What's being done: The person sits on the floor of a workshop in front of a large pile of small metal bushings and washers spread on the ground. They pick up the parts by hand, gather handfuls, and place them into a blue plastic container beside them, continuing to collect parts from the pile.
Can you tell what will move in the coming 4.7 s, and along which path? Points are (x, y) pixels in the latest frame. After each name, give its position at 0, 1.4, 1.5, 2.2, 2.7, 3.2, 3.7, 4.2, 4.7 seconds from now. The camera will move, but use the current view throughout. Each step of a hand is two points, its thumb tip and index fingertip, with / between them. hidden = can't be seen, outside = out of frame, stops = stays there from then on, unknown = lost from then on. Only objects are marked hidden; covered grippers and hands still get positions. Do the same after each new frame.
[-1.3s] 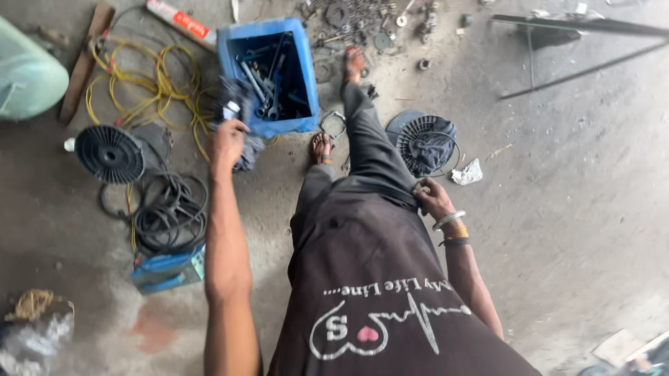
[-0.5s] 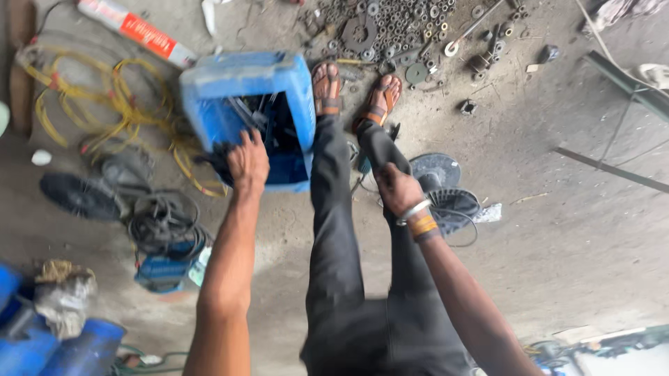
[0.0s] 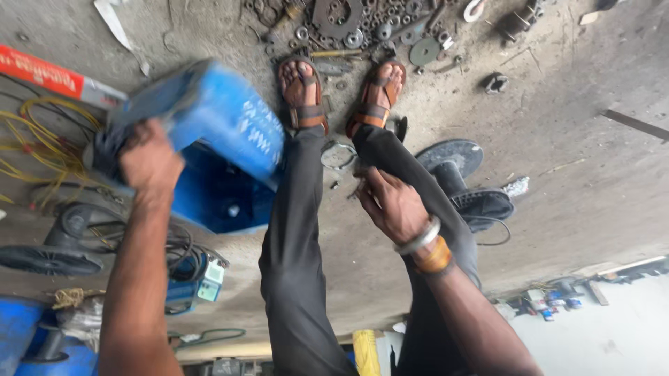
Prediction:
blue plastic container: (201, 146) (149, 87) stops
dark patterned rag: (108, 157) (325, 50) (306, 63) stops
notched metal plate with centre hole: (337, 13) (337, 13) (337, 13) (337, 13) (324, 24) (306, 85) (285, 48) stops
left hand: (164, 134)/(146, 121) (344, 125)/(338, 108) (329, 124)/(339, 91) (290, 9)/outside (314, 8)/outside (277, 126)/(287, 119) outside outside outside
right hand: (356, 191)/(357, 173) outside (411, 1)/outside (372, 15)/outside outside outside outside outside (328, 90)/(321, 76)

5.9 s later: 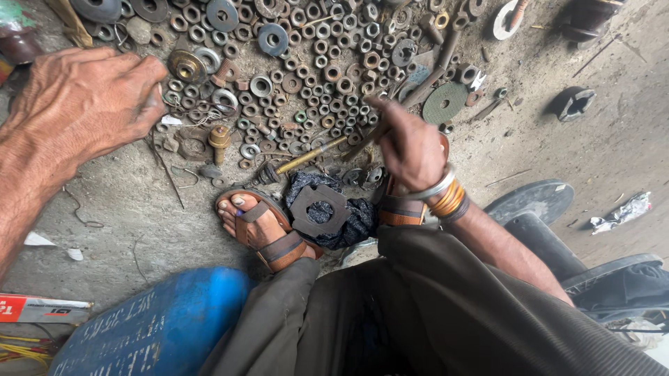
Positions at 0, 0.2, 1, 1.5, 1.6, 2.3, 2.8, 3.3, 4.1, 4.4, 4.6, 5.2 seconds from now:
steel hex nut: hidden hidden hidden hidden hidden hidden hidden hidden (323, 49) (323, 49) (322, 51) (331, 84)
left hand: (166, 87)/(154, 73) (158, 91)/(145, 79) (149, 100)/(136, 83) (147, 104)/(134, 84) (148, 107)/(135, 85) (143, 100)/(133, 86) (141, 100)/(131, 86) (144, 97)/(134, 82) (145, 99)/(135, 81) (146, 96)/(136, 80) (146, 98)/(136, 80) (147, 99)/(130, 81)
right hand: (388, 121)/(369, 97) (426, 95)/(418, 65) (376, 74)/(381, 62) (421, 70)/(414, 49) (414, 53)/(408, 36) (393, 49)/(373, 30) (397, 50)/(389, 56) (372, 33)/(379, 17) (322, 54)/(331, 41) (334, 60)/(334, 41) (325, 54)/(326, 39) (338, 103)/(332, 75)

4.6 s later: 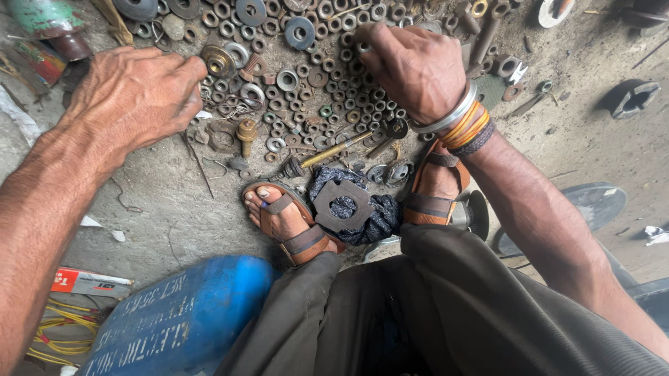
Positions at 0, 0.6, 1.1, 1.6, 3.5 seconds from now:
steel hex nut: (363, 48) (371, 83) (363, 142) (340, 163) hidden
left hand: (193, 96)/(184, 78) (194, 97)/(180, 80) (355, 158)/(356, 140) (339, 176)/(334, 166) unknown
right hand: (366, 52)/(367, 37) (377, 102)/(373, 73) (376, 154)/(369, 126) (353, 175)/(340, 154) (375, 44)/(374, 35)

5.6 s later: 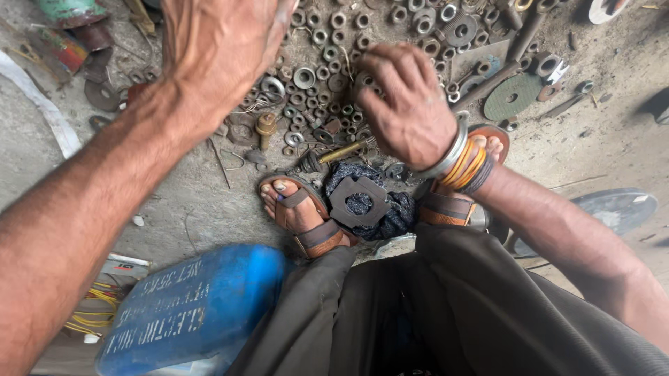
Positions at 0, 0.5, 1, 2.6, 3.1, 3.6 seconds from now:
right hand: (368, 101)/(361, 85) (435, 57)/(422, 42) (366, 107)/(351, 27) unknown

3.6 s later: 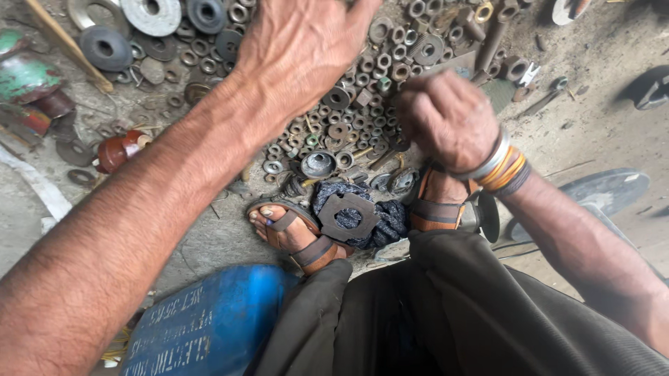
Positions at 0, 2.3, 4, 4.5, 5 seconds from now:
left hand: (333, 24)/outside (368, 3)/(354, 35) (361, 13)/outside (367, 55)/(397, 6) outside
right hand: (410, 103)/(408, 95) outside unknown

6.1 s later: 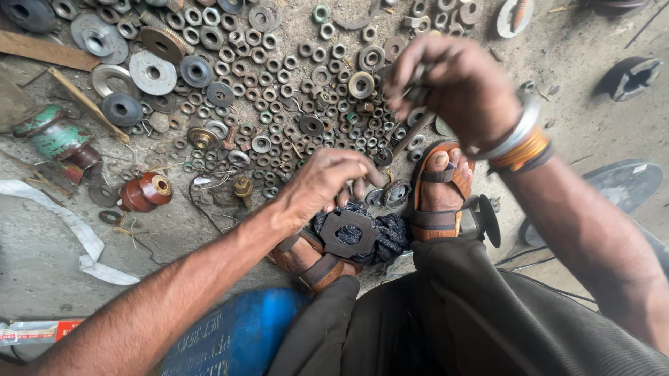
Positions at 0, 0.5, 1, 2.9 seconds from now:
handful of metal nuts: hidden (319, 208) (323, 250) (213, 253)
left hand: (362, 171)/(377, 185) (345, 163)/(362, 185) (345, 222)/(349, 241) (216, 222)/(230, 241)
right hand: (433, 67)/(409, 81) (351, 270)/(341, 269) unknown

